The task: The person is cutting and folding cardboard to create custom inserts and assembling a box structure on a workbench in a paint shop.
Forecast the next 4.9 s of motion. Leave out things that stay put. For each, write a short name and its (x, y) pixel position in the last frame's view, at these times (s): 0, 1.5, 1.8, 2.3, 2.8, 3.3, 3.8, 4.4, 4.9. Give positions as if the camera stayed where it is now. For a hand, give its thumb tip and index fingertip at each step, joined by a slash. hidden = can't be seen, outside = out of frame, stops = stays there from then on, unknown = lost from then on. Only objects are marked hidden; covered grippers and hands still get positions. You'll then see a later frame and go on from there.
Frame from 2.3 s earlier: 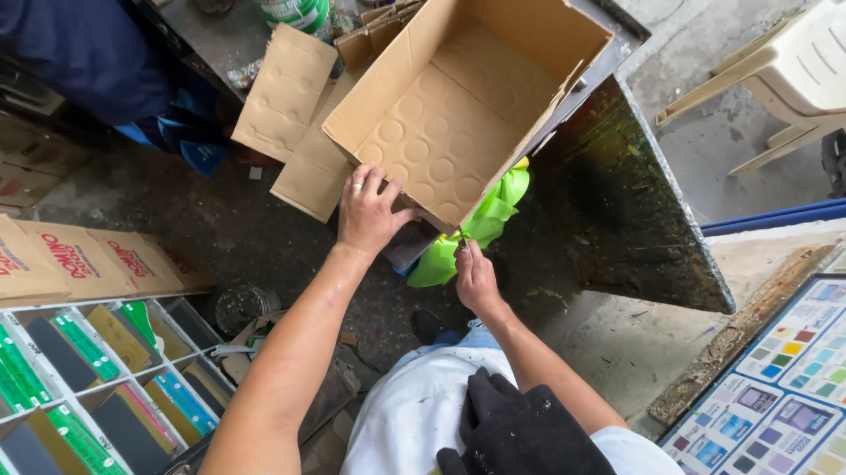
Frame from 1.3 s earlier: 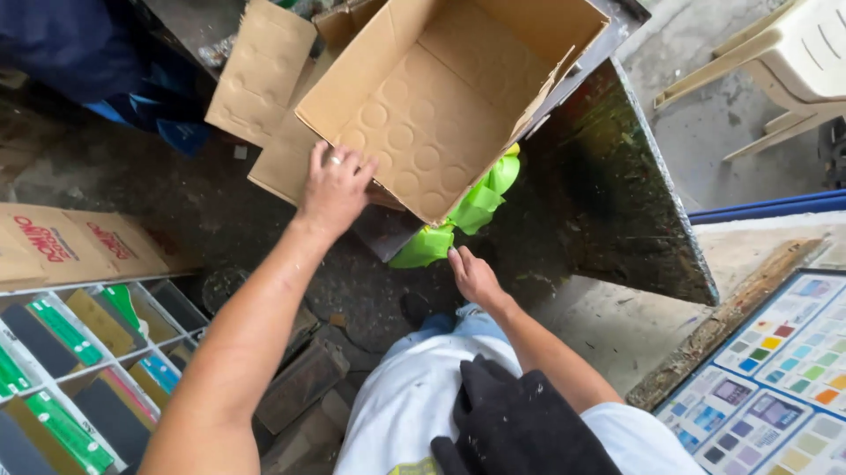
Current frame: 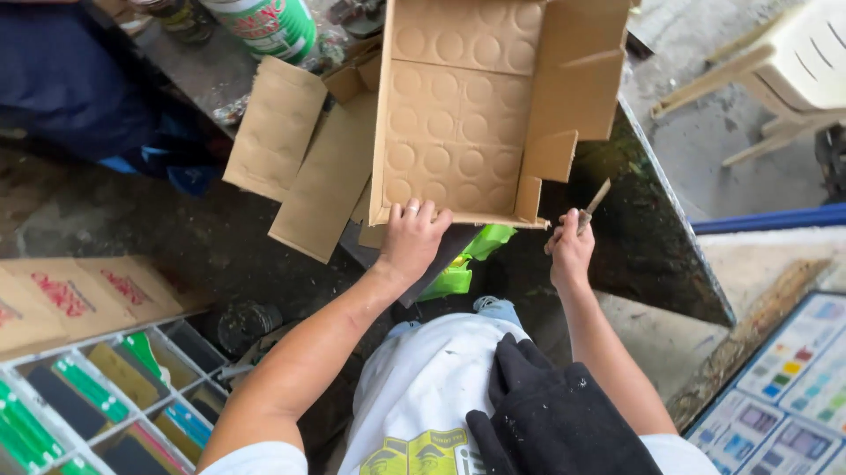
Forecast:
open cardboard box: (476, 106) (499, 98) (494, 94) (492, 89) (504, 80) (503, 82) (496, 81) (535, 67) (593, 102)
small knife: (587, 215) (546, 221) (544, 222) (516, 228) (544, 241) (528, 229) (518, 231) (680, 257) (707, 220)
left hand: (436, 215)/(439, 221) (508, 229)/(509, 214) (507, 212)/(518, 210) (497, 220)/(503, 213) (489, 220)/(486, 222) (487, 224)/(486, 227) (479, 224)/(481, 225) (522, 203)/(509, 204) (540, 263)/(548, 266)
right hand: (576, 211)/(563, 220) (549, 229)/(530, 226) (544, 229)/(528, 224) (516, 225)/(506, 243) (546, 253)/(526, 259) (529, 233)/(518, 236) (516, 225)/(514, 241) (673, 275)/(640, 271) unknown

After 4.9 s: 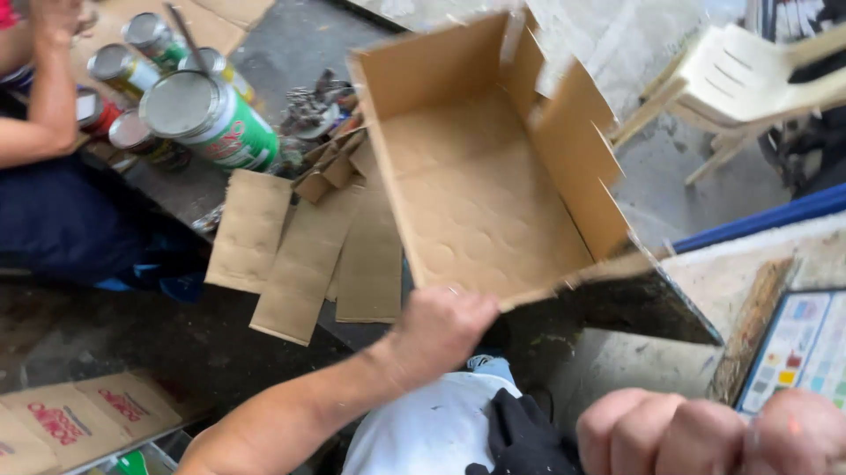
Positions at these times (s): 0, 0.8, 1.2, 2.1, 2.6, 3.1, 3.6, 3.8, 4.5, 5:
open cardboard box: (482, 172) (344, 269) (358, 244) (361, 255) (358, 252) (356, 252) (362, 253) stops
small knife: (601, 253) (599, 168) (485, 255) (497, 268) (485, 274) (475, 282) (461, 294) (465, 302) (465, 298) (469, 304)
left hand: (473, 316)/(479, 318) (431, 365)/(430, 351) (433, 312)/(426, 315) (440, 332)/(432, 334) (444, 338)/(434, 333) (442, 331)/(436, 328) (451, 325)/(445, 325) (453, 325)/(447, 327) (455, 334)/(448, 341) (453, 341)/(443, 341)

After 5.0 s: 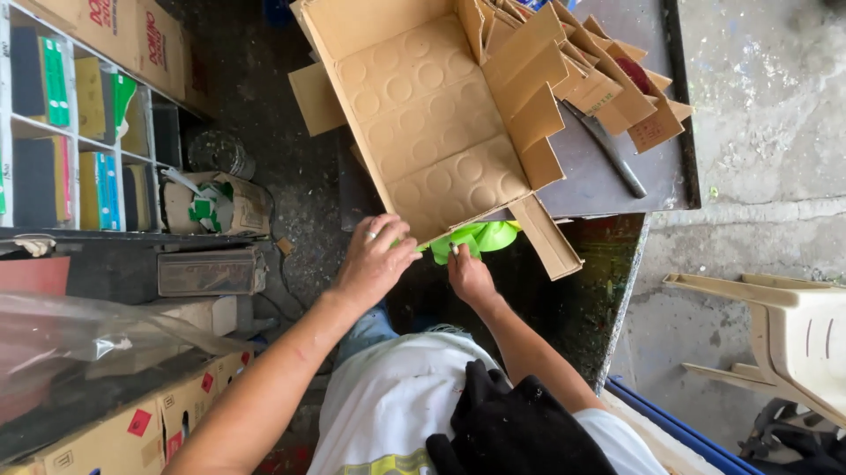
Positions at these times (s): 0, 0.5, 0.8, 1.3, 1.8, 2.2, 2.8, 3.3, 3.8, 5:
open cardboard box: (426, 113) (443, 116) (447, 116) (442, 116) (443, 114) (434, 115) (434, 123) (439, 109) (403, 171) (374, 161)
small knife: (453, 248) (480, 269) (447, 265) (444, 263) (437, 263) (436, 271) (426, 266) (436, 271) hidden (454, 241)
left hand: (417, 250)/(410, 242) (408, 220)/(408, 174) (405, 203)/(394, 152) (405, 203)/(391, 153) (396, 204)/(388, 156) (397, 203)/(383, 152) (392, 202)/(381, 153) (376, 185)/(378, 156) (353, 256)/(364, 257) (387, 235)/(391, 230)
right hand: (450, 256)/(458, 258) (469, 283)/(472, 286) (436, 276)/(442, 277) (432, 269)/(439, 268) (430, 270)/(436, 271) (426, 275)/(435, 280) (422, 267)/(431, 270) (430, 291)/(438, 295) (492, 251)/(498, 247) (444, 239)/(449, 245)

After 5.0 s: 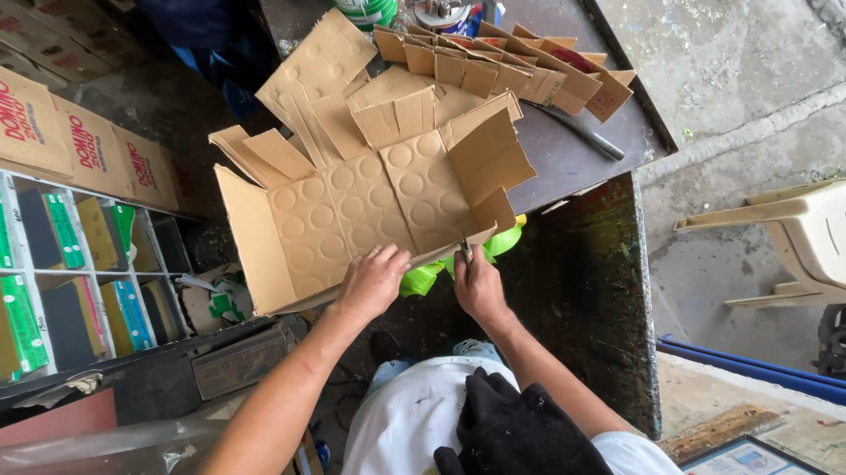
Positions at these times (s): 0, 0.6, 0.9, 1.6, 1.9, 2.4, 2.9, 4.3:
open cardboard box: (373, 205) (368, 203) (381, 187) (386, 194) (383, 189) (403, 177) (400, 179) (414, 159)
small knife: (467, 252) (471, 259) (480, 252) (455, 265) (457, 262) (458, 256) (437, 245) (432, 252)
left hand: (405, 266)/(407, 261) (383, 265)/(377, 257) (413, 248)/(407, 243) (411, 254)/(403, 251) (386, 272)/(382, 264) (409, 251)/(402, 249) (407, 253)/(399, 249) (398, 259)/(393, 267)
right hand: (457, 253)/(464, 258) (469, 267)/(475, 273) (474, 268)/(480, 272) (448, 265)/(456, 266) (452, 272)/(461, 274) (451, 269)/(460, 273) (430, 255)/(441, 258) (429, 264)/(437, 261)

